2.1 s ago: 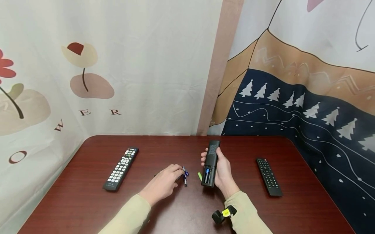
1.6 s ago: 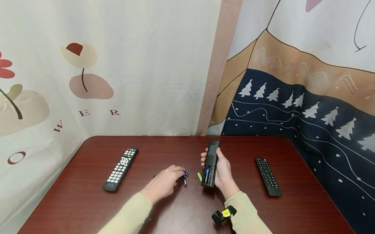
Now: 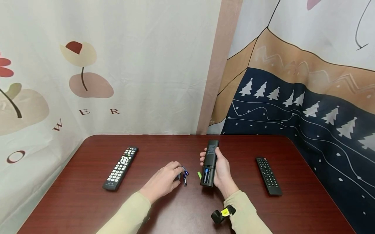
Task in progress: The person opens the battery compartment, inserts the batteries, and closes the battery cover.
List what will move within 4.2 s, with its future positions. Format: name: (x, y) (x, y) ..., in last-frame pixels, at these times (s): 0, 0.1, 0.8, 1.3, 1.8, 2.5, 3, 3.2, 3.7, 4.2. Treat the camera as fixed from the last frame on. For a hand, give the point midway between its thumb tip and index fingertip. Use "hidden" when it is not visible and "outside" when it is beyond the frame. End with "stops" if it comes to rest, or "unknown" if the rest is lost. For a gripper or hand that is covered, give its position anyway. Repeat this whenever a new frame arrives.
blue battery: (179, 177) (179, 177) (184, 176) (189, 176) (193, 177) (198, 179) (199, 179) stops
left hand: (176, 177) (177, 177) (182, 175) (186, 176) (190, 179) (194, 180) (196, 180) (196, 181) stops

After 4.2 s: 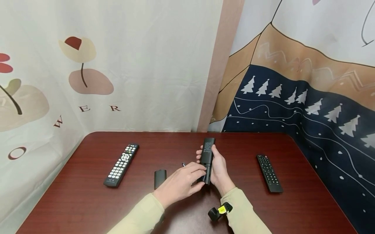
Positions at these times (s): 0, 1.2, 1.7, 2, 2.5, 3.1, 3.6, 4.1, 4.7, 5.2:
left hand: (200, 179) (200, 178) (199, 178) (199, 178) (199, 177) (198, 180) (191, 181) (183, 180) (175, 181) (169, 183)

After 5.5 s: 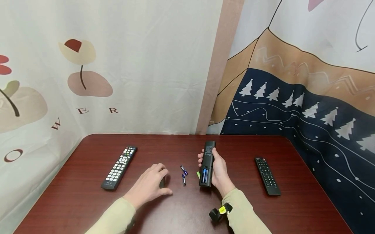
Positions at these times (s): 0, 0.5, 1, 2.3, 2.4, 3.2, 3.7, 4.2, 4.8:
black battery cover: (162, 182) (161, 182) (162, 181) (182, 176) (184, 177) (195, 179) (200, 179) stops
left hand: (165, 185) (161, 185) (162, 183) (183, 177) (184, 178) (195, 181) (199, 183) stops

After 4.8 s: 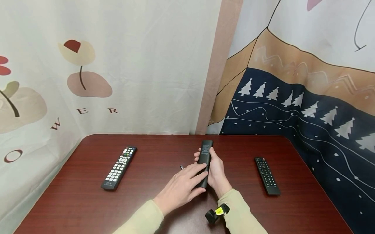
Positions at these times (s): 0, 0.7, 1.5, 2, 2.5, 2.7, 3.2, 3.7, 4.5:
black remote with dark buttons: (204, 163) (205, 163) (206, 161) (208, 159) (206, 158) (206, 157) (207, 157) (213, 158) (221, 159)
black battery cover: (202, 179) (202, 178) (205, 176) (206, 173) (205, 171) (204, 171) (206, 172) hidden hidden
left hand: (201, 182) (201, 181) (201, 179) (200, 177) (198, 177) (198, 176) (196, 177) (189, 175) (173, 172)
right hand: (199, 147) (200, 147) (201, 146) (204, 143) (202, 145) (201, 145) (201, 147) (206, 147) (214, 149)

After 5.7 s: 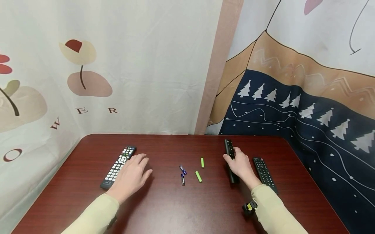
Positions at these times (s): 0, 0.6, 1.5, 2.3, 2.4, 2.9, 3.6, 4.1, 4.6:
black remote with dark buttons: (231, 162) (233, 165) (234, 169) stops
black remote with white buttons: (118, 168) (118, 168) (118, 168) (120, 167) (120, 166) (119, 166) (125, 161) (134, 158) (144, 157)
left hand: (144, 165) (130, 163) (119, 161) (119, 161) (119, 161) (119, 160) (122, 153) (131, 150) (140, 148)
right hand: (225, 151) (227, 154) (229, 160) (228, 162) (228, 162) (228, 162) (228, 159) (224, 156) (218, 155)

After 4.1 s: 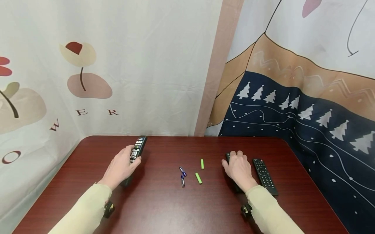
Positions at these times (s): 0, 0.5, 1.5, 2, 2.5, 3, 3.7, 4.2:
black remote with white buttons: (135, 159) (144, 158) (157, 157) (161, 156) (165, 156) (168, 156) (172, 157) (172, 159)
left hand: (131, 152) (139, 149) (151, 147) (155, 147) (158, 147) (160, 146) (164, 147) (166, 149)
right hand: (223, 158) (217, 157) (203, 159) (196, 161) (188, 163) (179, 167) (171, 169) (169, 170)

